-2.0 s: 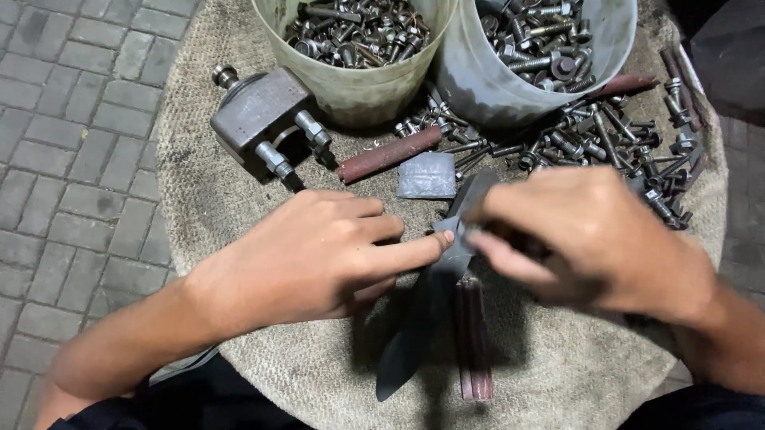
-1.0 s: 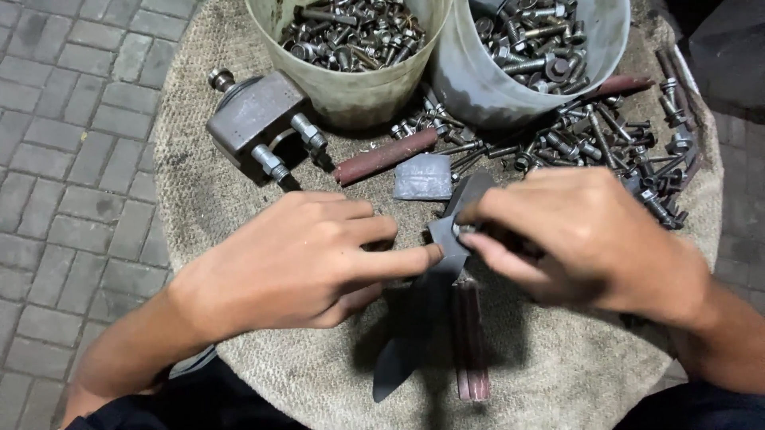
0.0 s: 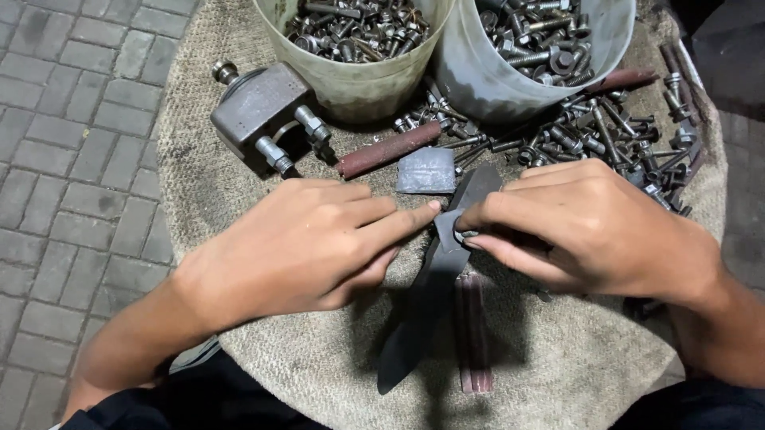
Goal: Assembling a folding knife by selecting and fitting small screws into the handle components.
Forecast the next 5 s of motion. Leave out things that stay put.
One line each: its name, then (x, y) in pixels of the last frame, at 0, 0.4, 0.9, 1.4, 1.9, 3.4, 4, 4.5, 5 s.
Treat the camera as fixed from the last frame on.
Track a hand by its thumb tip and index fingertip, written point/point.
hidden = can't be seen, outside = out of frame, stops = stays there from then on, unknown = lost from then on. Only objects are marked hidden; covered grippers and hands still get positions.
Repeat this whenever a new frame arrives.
small silver bolt: (466, 236) (465, 237) (460, 250) (459, 253) (461, 260) (463, 245) (467, 230) (465, 230) (461, 254)
left hand: (384, 257)/(430, 207) (399, 265)/(432, 217) (395, 263)/(438, 229) (389, 260)/(441, 227) (392, 268)/(441, 230) (397, 265)/(444, 231) (399, 281)/(436, 249) (390, 282)/(440, 239) (407, 283)/(443, 252)
right hand: (473, 247)/(466, 227) (470, 247)/(467, 227) (465, 255)/(462, 250) (472, 254)/(468, 263) (465, 265)/(472, 266) (466, 252)/(485, 256) (470, 237)/(476, 224) (469, 235)/(474, 225) (461, 258)/(470, 264)

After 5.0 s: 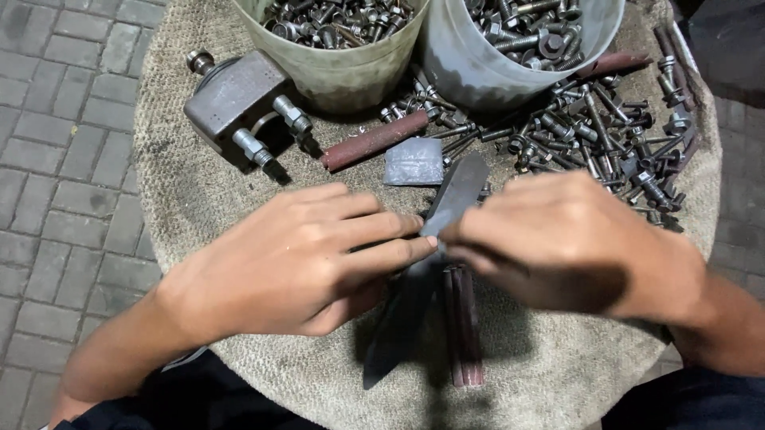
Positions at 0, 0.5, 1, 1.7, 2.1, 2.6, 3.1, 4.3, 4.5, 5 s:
small silver bolt: (447, 247) (447, 236) (451, 218) (446, 256) (445, 246) (451, 228) (448, 234) (454, 219) (456, 218) (451, 214)
left hand: (392, 278)/(429, 245) (393, 276)/(424, 241) (394, 279)/(417, 245) (396, 284)/(422, 242) (391, 277)/(432, 231) (396, 280)/(425, 240) (390, 270)/(429, 236) (385, 270)/(426, 237) stops
right hand: (447, 251)/(457, 257) (451, 237)/(456, 238) (456, 219)/(471, 214) (450, 255)/(462, 254) (455, 247)/(470, 260) (452, 239)/(461, 220) (454, 252)/(453, 223) (457, 228)/(467, 211) (454, 227)/(465, 208) (450, 227)/(461, 213)

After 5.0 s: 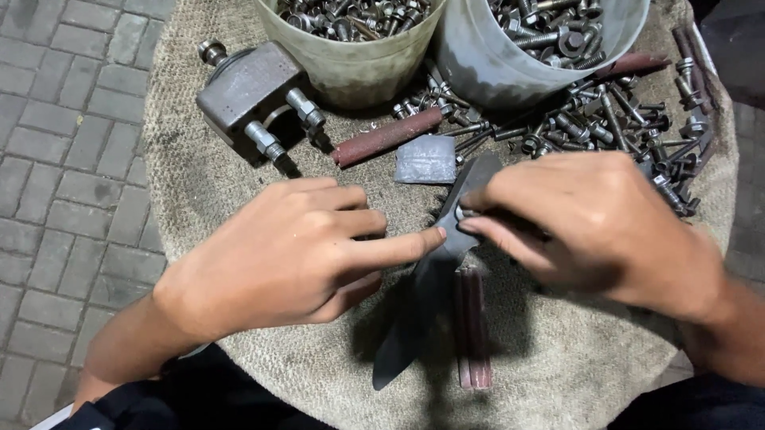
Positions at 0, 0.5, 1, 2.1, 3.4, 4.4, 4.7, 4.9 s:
small silver bolt: (465, 214) (466, 216) (461, 233) (466, 212) (463, 218) (463, 214) (463, 212) (463, 225)
right hand: (464, 227)/(476, 214) (466, 228)/(474, 214) (464, 241)/(481, 241) (467, 218)/(484, 207) (466, 225)/(482, 220) (468, 221)/(479, 210) (463, 221)/(480, 210) (458, 239)/(490, 221)

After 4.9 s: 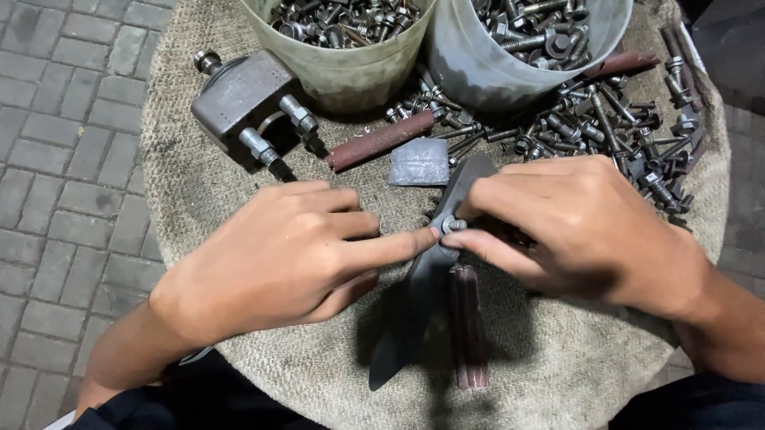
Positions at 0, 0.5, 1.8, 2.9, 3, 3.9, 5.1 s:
small silver bolt: (454, 225) (456, 215) (454, 238) (456, 213) (456, 213) (456, 215) (451, 259)
dark gray knife blade: (427, 271) (427, 271) (427, 271) (428, 271) (427, 273) (428, 271) (425, 288)
left hand: (387, 263)/(428, 236) (390, 266)/(431, 233) (385, 266)/(429, 233) (379, 265)/(426, 233) (381, 264)/(431, 232) (381, 262)/(427, 233) (375, 276)/(430, 239)
right hand: (450, 238)/(481, 220) (456, 225)/(466, 210) (458, 245)/(460, 237) (465, 220)/(463, 215) (469, 258)/(460, 260) (467, 219)/(469, 221) (460, 265)/(461, 253)

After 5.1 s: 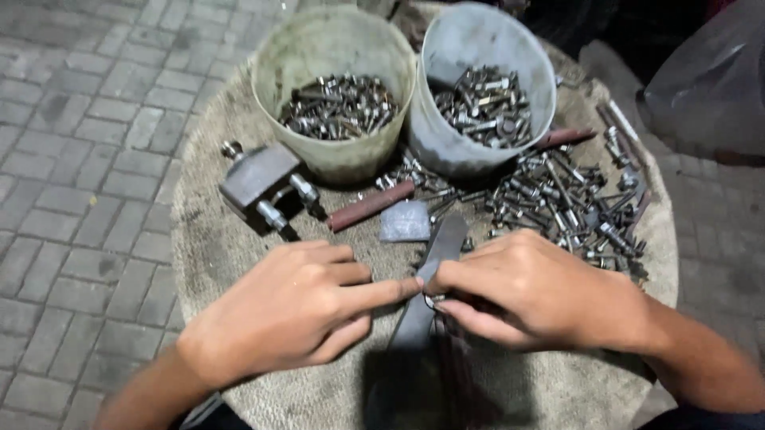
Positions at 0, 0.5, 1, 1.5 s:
small silver bolt: (433, 300) (434, 307) (435, 287) (438, 267)
left hand: (370, 319)/(416, 284) (376, 327)/(415, 293) (387, 329)/(415, 295) (388, 319)/(413, 292)
right hand: (439, 305)/(441, 294) (441, 312)/(452, 301) (442, 293)/(451, 286) (444, 276)/(456, 274)

